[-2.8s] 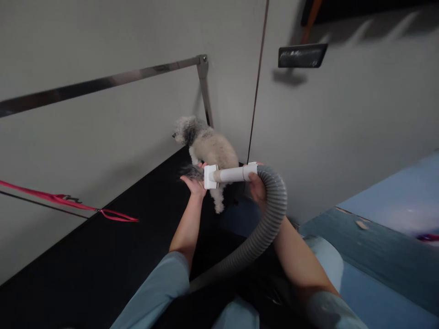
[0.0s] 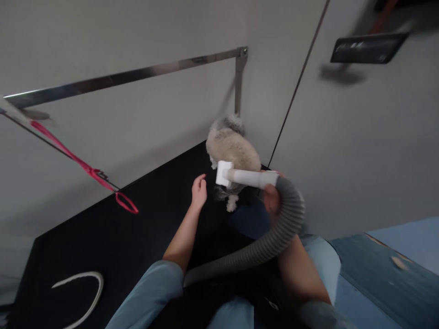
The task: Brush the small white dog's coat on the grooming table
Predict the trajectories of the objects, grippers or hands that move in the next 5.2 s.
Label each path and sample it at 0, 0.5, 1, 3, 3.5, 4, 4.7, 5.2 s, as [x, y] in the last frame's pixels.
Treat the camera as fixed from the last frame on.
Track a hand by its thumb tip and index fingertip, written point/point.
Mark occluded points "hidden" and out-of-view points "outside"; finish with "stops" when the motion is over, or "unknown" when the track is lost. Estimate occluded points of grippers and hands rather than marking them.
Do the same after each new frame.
white grooming brush nozzle with gray hose: hidden [279, 188] [249, 182] [222, 218] [229, 202] [265, 209] [274, 225] [281, 221]
small white dog with gray ears: [232, 149] [221, 150] [211, 150] hidden hidden [229, 152] stops

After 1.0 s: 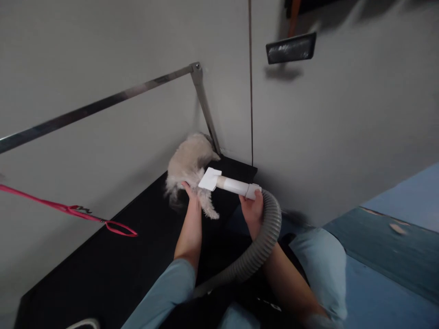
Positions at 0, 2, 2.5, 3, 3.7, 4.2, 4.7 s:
white grooming brush nozzle with gray hose: [232, 186] [206, 230] [210, 212] [248, 210] [261, 223] [260, 221] [232, 234]
small white dog with gray ears: [190, 163] hidden hidden [207, 161] [207, 162] [208, 159] [211, 161]
right hand: [256, 190]/[255, 188] [202, 254]/[200, 250] [212, 243]/[205, 235] [268, 225]/[275, 216] [289, 232]/[285, 225] [282, 247]/[289, 227] [225, 266]/[218, 263]

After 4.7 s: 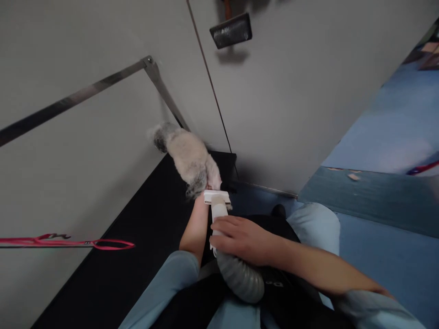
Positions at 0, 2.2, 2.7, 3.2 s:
white grooming brush nozzle with gray hose: [219, 214] [189, 197] [195, 196] [189, 203]
small white dog with gray ears: [188, 155] [159, 175] [157, 179] hidden
left hand: [208, 170]/[216, 170] [155, 204]/[159, 206] [167, 204]/[162, 204] unknown
right hand: [218, 242]/[212, 242] [206, 186]/[207, 184] [210, 187]/[211, 185] [205, 194]/[206, 192]

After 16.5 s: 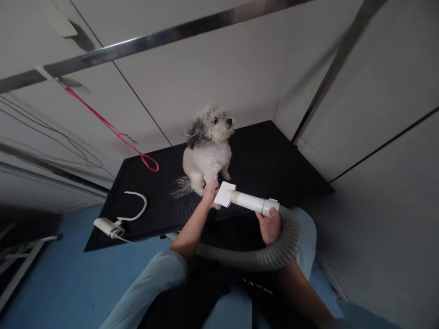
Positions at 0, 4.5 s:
white grooming brush nozzle with gray hose: [247, 201] [211, 217]
left hand: [214, 177]/[218, 182] [196, 186]/[204, 194]
right hand: [269, 206]/[270, 201] [221, 245]/[217, 232]

